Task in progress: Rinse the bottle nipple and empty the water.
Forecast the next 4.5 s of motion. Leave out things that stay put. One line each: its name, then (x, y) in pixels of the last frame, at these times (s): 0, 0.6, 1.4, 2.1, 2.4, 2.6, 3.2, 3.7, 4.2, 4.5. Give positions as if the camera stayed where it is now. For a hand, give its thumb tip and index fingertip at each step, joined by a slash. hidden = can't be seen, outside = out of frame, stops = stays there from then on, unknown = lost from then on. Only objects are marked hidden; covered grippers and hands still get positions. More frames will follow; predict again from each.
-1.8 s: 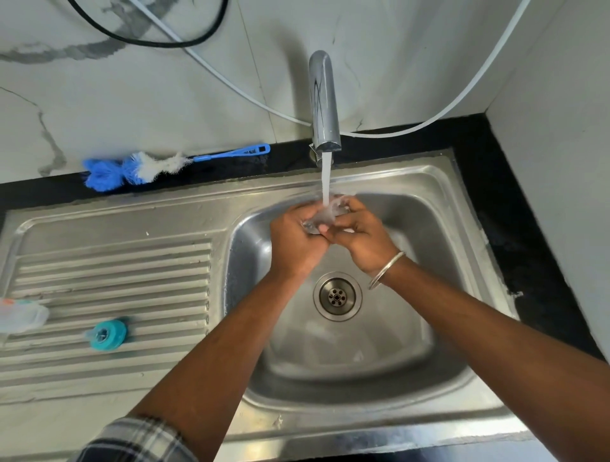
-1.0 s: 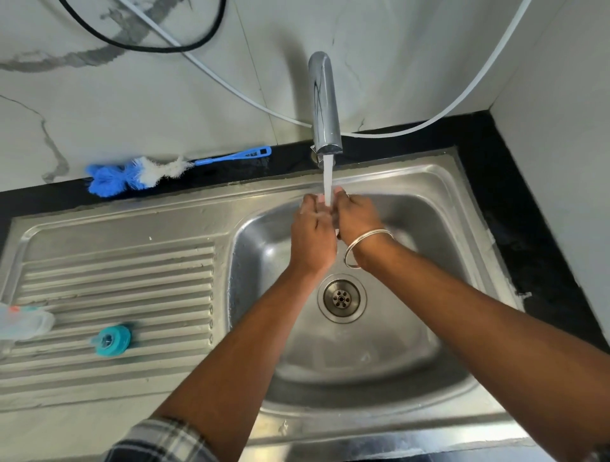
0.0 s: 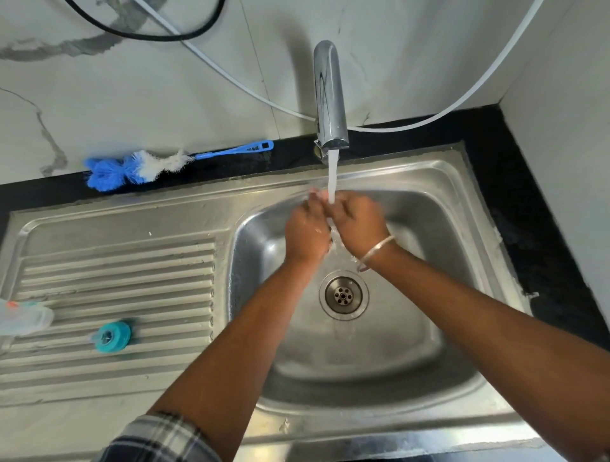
clear plastic bottle cap: (327, 211) (329, 221) (327, 218) (333, 211) (338, 219) (332, 226) (318, 217) (337, 224) (327, 233) (317, 267)
left hand: (311, 193)/(328, 211) (321, 205)/(337, 214) (309, 205)/(326, 216) (325, 192)/(337, 198) (326, 200)/(342, 209) (325, 215)/(340, 220) (312, 204)/(330, 208) (325, 208)/(332, 215) (333, 228)/(324, 225) (316, 244)/(314, 250)
right hand: (324, 199)/(326, 218) (333, 200)/(336, 224) (327, 205)/(324, 225) (327, 242)/(325, 234) (325, 249)/(321, 240) (331, 250)/(329, 240) (315, 205)/(311, 220) (342, 203)/(338, 218) (330, 143)/(335, 136) (316, 242)/(317, 255)

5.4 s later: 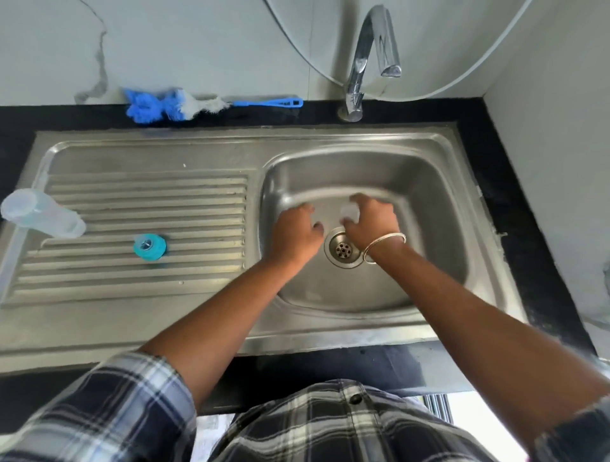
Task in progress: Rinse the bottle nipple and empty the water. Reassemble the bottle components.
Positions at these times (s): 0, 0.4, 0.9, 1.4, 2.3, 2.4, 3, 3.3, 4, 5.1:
clear plastic bottle cap: (350, 211) (338, 204) (338, 217) (216, 208) (186, 206) stops
clear printed baby bottle: (42, 213) (42, 213) (42, 213) (42, 213) (42, 213) (42, 213) (81, 200) (250, 220) (332, 199) (153, 205)
left hand: (323, 215)/(316, 202) (309, 206)/(307, 190) (315, 241)/(315, 206) (220, 226)/(204, 197) (103, 156)/(98, 138) (38, 136)/(30, 125) (60, 207)/(73, 195) (200, 234)/(215, 237) (304, 211)/(293, 201) (160, 214)/(137, 203)
right hand: (343, 210)/(350, 188) (332, 208)/(340, 184) (320, 219)/(336, 206) (220, 220)/(219, 200) (143, 179)/(160, 172) (100, 175)/(116, 178) (44, 187)/(63, 189) (219, 220)/(244, 202) (328, 220)/(339, 191) (176, 215)/(173, 194)

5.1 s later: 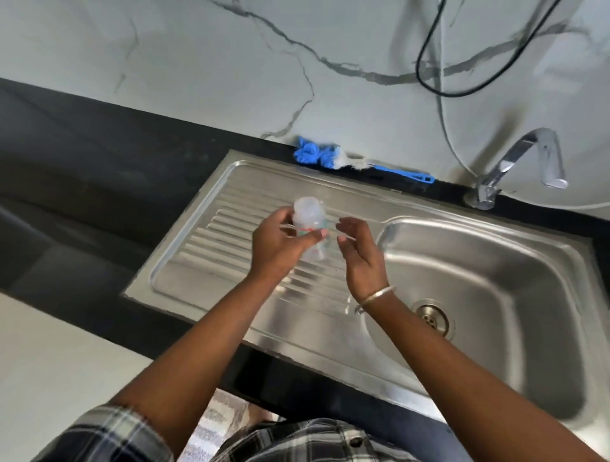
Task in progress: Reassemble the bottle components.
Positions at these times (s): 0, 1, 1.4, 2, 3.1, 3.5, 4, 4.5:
clear printed baby bottle: (310, 225) (313, 256) (330, 273) (324, 277) stops
teal bottle ring with nipple: hidden (420, 253) (347, 256) (331, 265) stops
left hand: (326, 235)/(309, 221) (311, 270)/(304, 240) (335, 289)/(327, 257) (337, 291)/(329, 258) (335, 290)/(328, 255) (337, 290)/(328, 258) (334, 289)/(329, 254) (336, 290)/(329, 252)
right hand: (337, 239)/(337, 223) (398, 274)/(402, 272) (335, 266)/(338, 241) (314, 268)/(324, 251) (324, 272)/(316, 251) (311, 259)/(334, 259) (324, 269)/(313, 252) (316, 269)/(317, 247)

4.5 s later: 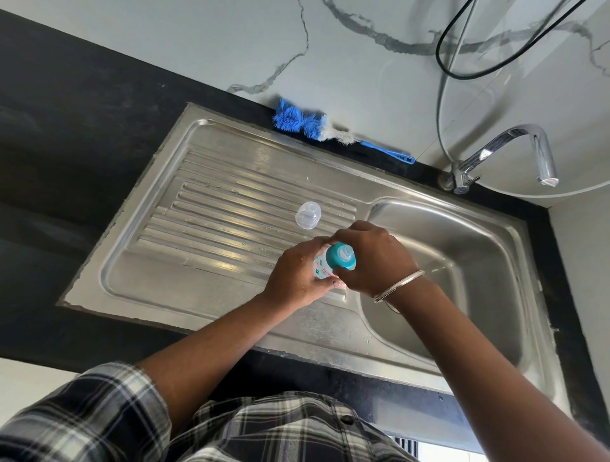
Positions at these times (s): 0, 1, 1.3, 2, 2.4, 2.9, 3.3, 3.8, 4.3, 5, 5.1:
right hand: (331, 263)/(329, 238) (325, 247)/(353, 249) (336, 261)/(333, 244) (324, 248)/(351, 246) (337, 263)/(329, 238) (329, 255)/(338, 246) (322, 244)/(352, 252) (323, 250)/(351, 246) (327, 252)/(345, 245) (327, 250)/(343, 246) (326, 247)/(345, 247)

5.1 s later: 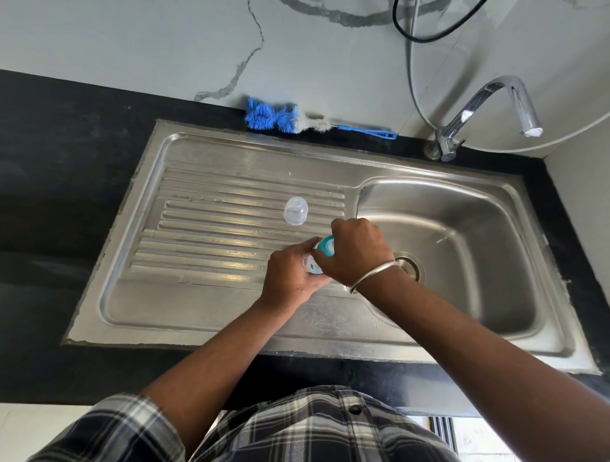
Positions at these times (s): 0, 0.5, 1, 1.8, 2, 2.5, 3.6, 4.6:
clear plastic bottle cap: (295, 211) (295, 211) (295, 211) (438, 220) (423, 237) (329, 253) (332, 244) (263, 196)
clear printed baby bottle: (314, 263) (312, 266) (321, 266) (321, 266) (322, 266) (315, 266) (317, 266) (253, 218)
teal bottle ring with nipple: (327, 247) (326, 250) (330, 254) (329, 254) (330, 254) (327, 256) (328, 249) (261, 203)
left hand: (341, 272)/(327, 242) (339, 274)/(326, 241) (344, 274)/(320, 243) (344, 274)/(321, 243) (344, 275)/(323, 245) (340, 275)/(319, 248) (335, 272)/(323, 252) (256, 237)/(246, 205)
right hand: (314, 241)/(334, 237) (315, 249)/(334, 241) (321, 193)/(334, 207) (421, 247)/(427, 243) (409, 244)/(424, 229) (331, 265)/(315, 236) (314, 243)/(341, 237) (255, 229)/(264, 211)

